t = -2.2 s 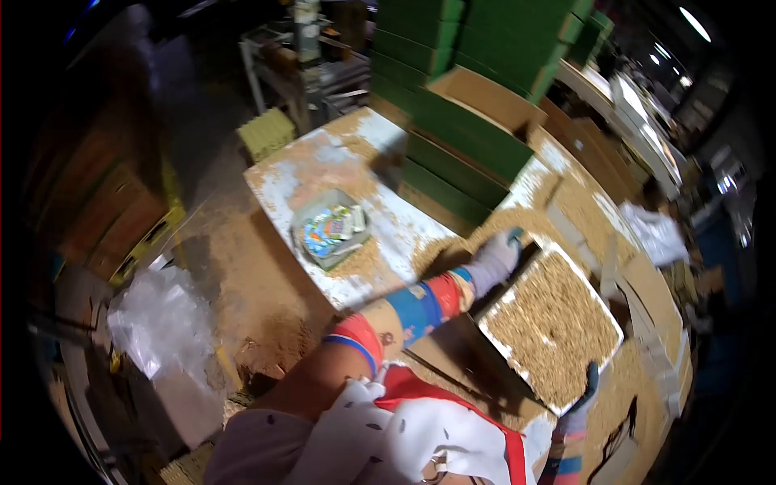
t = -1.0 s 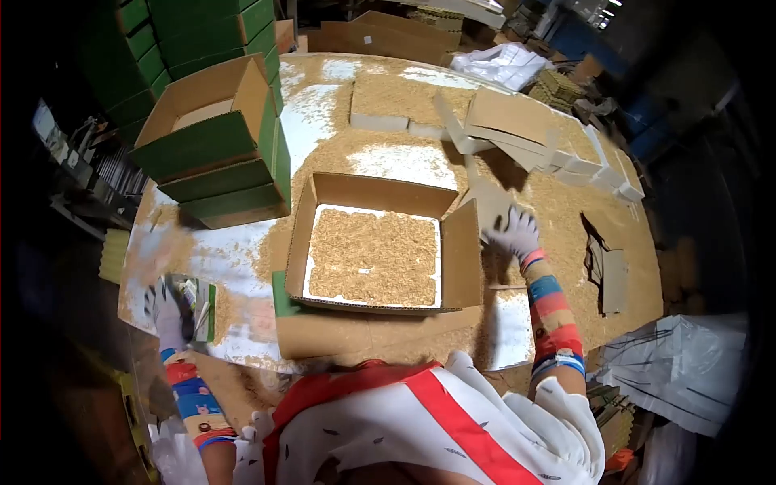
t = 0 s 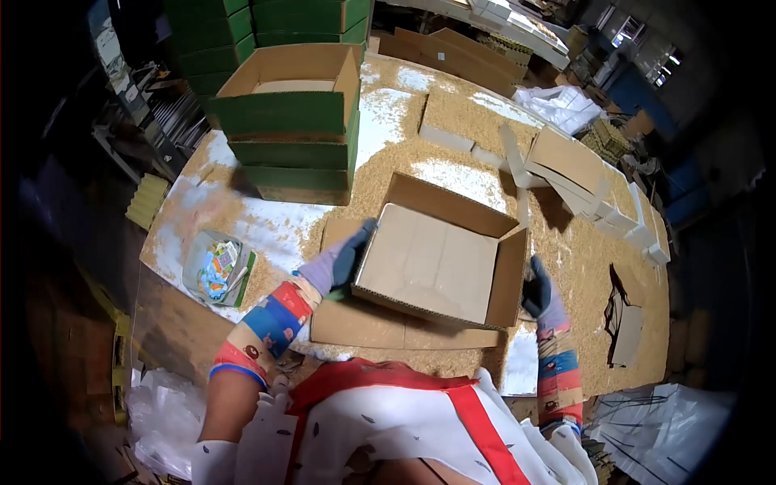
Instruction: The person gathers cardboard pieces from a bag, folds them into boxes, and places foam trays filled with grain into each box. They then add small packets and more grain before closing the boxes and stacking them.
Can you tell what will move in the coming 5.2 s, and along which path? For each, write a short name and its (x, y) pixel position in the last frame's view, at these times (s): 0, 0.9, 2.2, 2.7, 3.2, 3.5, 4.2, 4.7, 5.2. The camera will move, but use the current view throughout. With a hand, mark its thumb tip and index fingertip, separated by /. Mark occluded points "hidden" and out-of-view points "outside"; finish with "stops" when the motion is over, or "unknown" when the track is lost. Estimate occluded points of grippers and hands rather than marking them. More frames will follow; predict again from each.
green cardboard box: (439, 257) (322, 55) (284, 63) stops
green cardboard box: (388, 325) (388, 325) (411, 240) (414, 247) (394, 271) (411, 236) (408, 254) (435, 255) (425, 286)
foam tray of grain: (564, 267) (564, 267) (564, 267) (564, 267) (564, 267) (564, 267) (554, 264) (554, 212) (460, 246)
brown cardboard sheet: (430, 263) (298, 38) hidden hidden hidden hidden hidden hidden hidden
left hand: (371, 224)/(388, 233) (220, 123)/(222, 117) (377, 202)/(384, 179) (362, 212)/(390, 168) (351, 235)/(329, 238) (335, 260)/(343, 236) (372, 204)/(379, 177) (387, 211)/(384, 188) (376, 189)/(371, 184)
right hand: (530, 259)/(512, 259) (391, 59)/(379, 60) (460, 300)/(478, 259) (480, 280)/(480, 245) (474, 272)/(503, 240) (490, 307)/(516, 252) (558, 302)/(555, 317) (603, 272)/(592, 250) (532, 269)/(515, 256)

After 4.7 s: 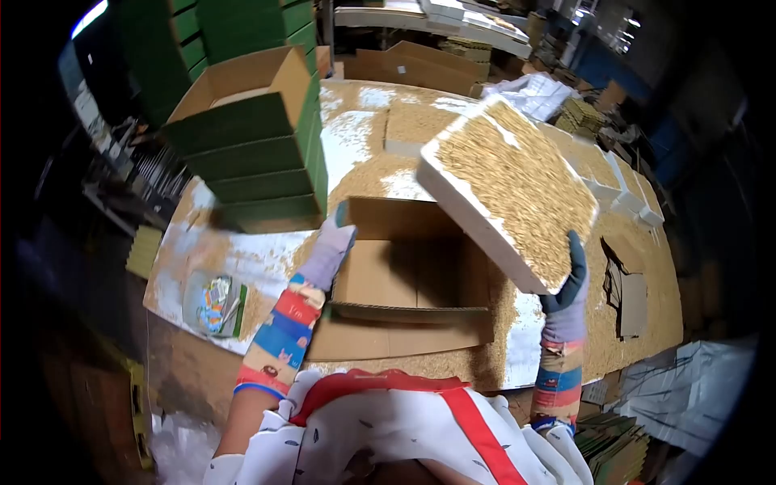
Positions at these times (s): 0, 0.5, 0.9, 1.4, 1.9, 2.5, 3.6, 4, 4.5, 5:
green cardboard box: (410, 261) (399, 292) (409, 285) (406, 256) (406, 256) (415, 256) (415, 266) (414, 255) (419, 247) (313, 25)
foam tray of grain: (509, 194) (427, 246) (412, 249) (396, 264) (405, 269) (405, 269) (405, 269) hidden hidden hidden
brown cardboard sheet: hidden hidden hidden hidden (520, 144) (538, 214) (424, 235) (407, 263) (404, 251) outside
small colourful packet: hidden hidden hidden hidden (201, 266) (413, 239) hidden hidden hidden hidden
left hand: (353, 226)/(349, 205) (338, 207)/(336, 204) (346, 204)/(346, 198) (211, 287)/(198, 277) (192, 267)/(193, 261) (370, 244)/(347, 209) (339, 243)/(334, 224) (316, 249)/(336, 249) (379, 251)/(354, 217) (175, 142)/(178, 131)
right hand: (571, 243)/(557, 224) (497, 255)/(480, 245) (472, 256)/(468, 243) (416, 297)/(417, 242) (499, 167)/(503, 128) (548, 237)/(548, 212) (390, 286)/(367, 273) (506, 216)/(502, 206) (473, 253)/(466, 250) (386, 41)/(367, 38)

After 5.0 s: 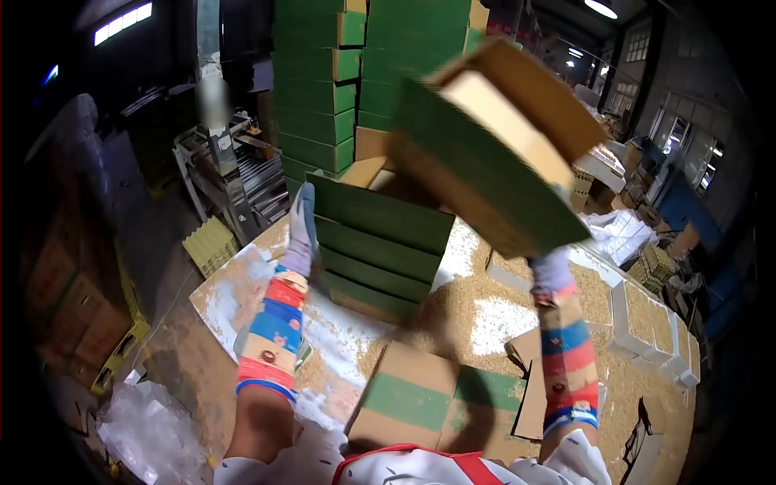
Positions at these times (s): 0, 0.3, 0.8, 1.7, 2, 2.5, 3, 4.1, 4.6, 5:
green cardboard box: (497, 152) (391, 150) stops
green cardboard box: (436, 406) (436, 406) (464, 420) (489, 419) (470, 423) (471, 413) (473, 390) (480, 386) (446, 418) (483, 382)
foam tray of grain: (586, 302) (586, 302) (586, 302) (586, 302) (586, 302) (586, 302) (586, 302) (576, 287) (519, 366) (485, 376)
left hand: (305, 189)/(310, 177) (302, 212)/(302, 202) (402, 457)/(429, 425) (454, 362)/(455, 338) (448, 392)/(462, 362) (437, 403)/(420, 337) (424, 378)/(408, 357) (441, 366)/(445, 336) (439, 355)/(438, 337) (442, 351)/(446, 342)
right hand: (557, 201)/(536, 185) (464, 194)/(479, 185) (574, 429)/(586, 413) (500, 448)/(524, 424) outside/(511, 470) (536, 377)/(555, 352) (539, 436)/(535, 398) (565, 317)/(583, 283) (539, 451)/(575, 393) (506, 430)/(504, 395)

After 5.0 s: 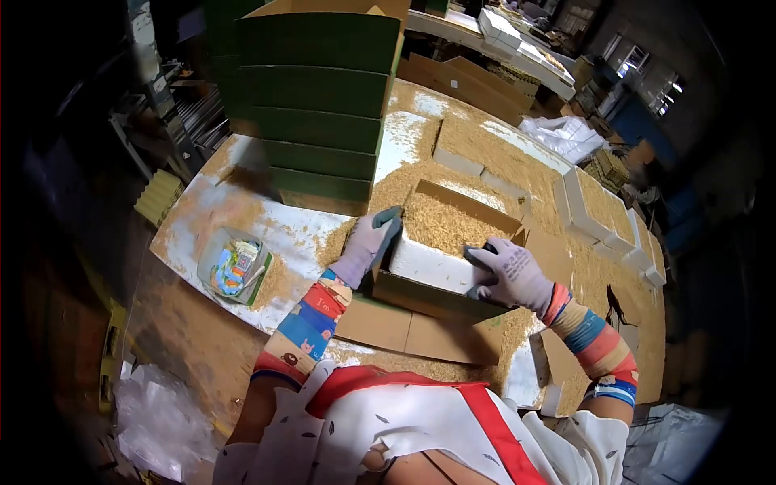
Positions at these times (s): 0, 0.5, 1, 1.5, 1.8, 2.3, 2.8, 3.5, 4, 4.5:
green cardboard box: (446, 255) (441, 257) (450, 256) (450, 256) (450, 256) (450, 256) (450, 256) (444, 257) (501, 167) outside
foam tray of grain: (446, 240) (441, 255) (441, 260) (446, 268) (446, 268) (446, 268) hidden hidden hidden hidden
brown cardboard sheet: (548, 257) (548, 257) (548, 257) (548, 257) (544, 262) (566, 238) (449, 255) (433, 259) hidden hidden
bunch of colourful packets: hidden hidden (240, 258) (231, 237) (434, 231) (411, 237) (228, 260) hidden hidden hidden
left hand: (398, 219)/(401, 213) (403, 225)/(398, 211) (239, 261)/(231, 258) (218, 233)/(218, 227) (422, 210)/(425, 190) (413, 206)/(412, 190) (217, 240)/(201, 230) (411, 258)/(394, 240) (428, 114)/(436, 109) (245, 61)/(250, 58)
right hand: (479, 293)/(469, 252) (441, 306)/(423, 286) (411, 264)/(409, 226) (558, 258)/(568, 231) (538, 295)/(545, 268) (572, 264)/(577, 251) (436, 291)/(425, 280) (486, 279)/(484, 272) (548, 212)/(532, 197) (428, 6)/(406, 18)

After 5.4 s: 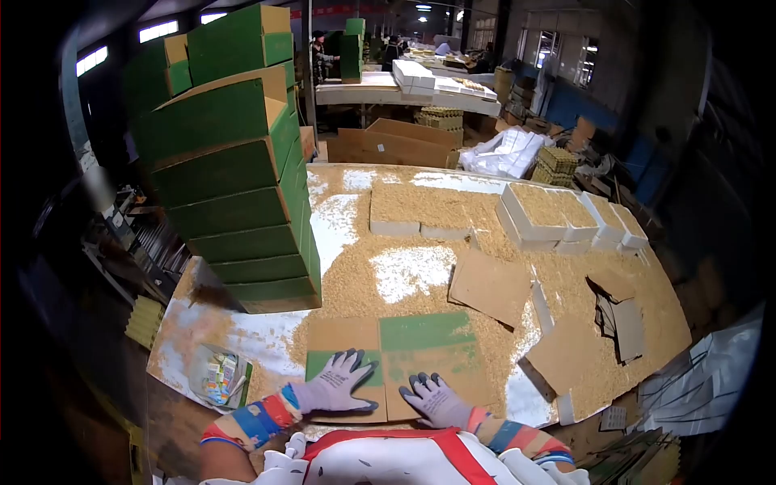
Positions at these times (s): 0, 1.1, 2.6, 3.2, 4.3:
green cardboard box: (390, 364) (359, 344) (363, 331) (358, 331) (359, 337)
foam tray of grain: (395, 209) (395, 209) (395, 209) (395, 209) (386, 241)
left hand: (372, 407)/(371, 365) (336, 323)/(344, 330) (310, 311)/(299, 281) (313, 311)/(296, 285) (313, 310)/(293, 287)
right hand: (418, 412)/(406, 389) (405, 362)/(401, 319) (396, 244)/(396, 228) (442, 199)/(455, 188) (387, 207)/(395, 206)

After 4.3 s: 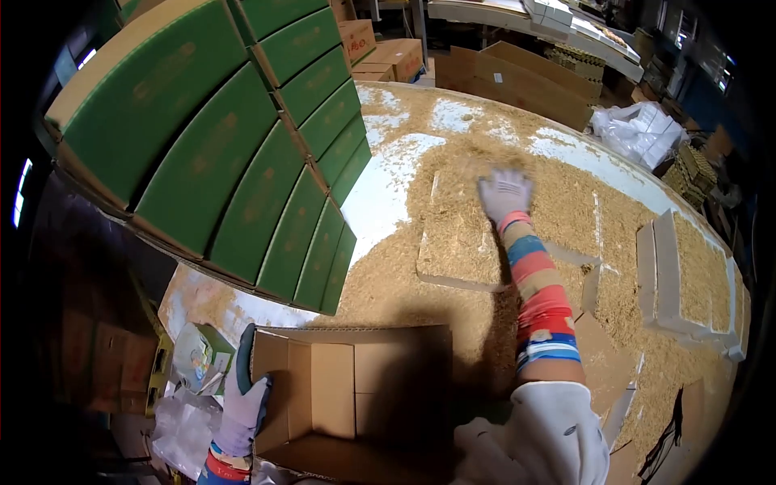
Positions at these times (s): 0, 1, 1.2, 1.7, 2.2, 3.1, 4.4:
green cardboard box: (352, 400) (364, 408) (376, 408) (369, 403) (399, 409) (402, 416) (402, 416)
foam tray of grain: (467, 230) (458, 234) (548, 185) (398, 456) (381, 429) (399, 425) (399, 425)
brown cardboard sheet: (600, 358) (600, 358) (600, 358) (600, 358) (600, 358) (600, 358) (629, 440)
small colourful packet: hidden hidden hidden hidden hidden (204, 346) (338, 460)
left hand: (263, 386)/(249, 331) (262, 389)/(257, 336) (276, 389)/(273, 339) (284, 354)/(292, 328) (295, 360)/(305, 344) (197, 343)/(198, 343) (337, 467)/(320, 400)
right hand: (480, 182)/(495, 180) (508, 225)/(522, 222) (618, 187)/(604, 172) (374, 466)/(388, 378) (346, 428)/(357, 382) (563, 434)/(612, 404) unknown

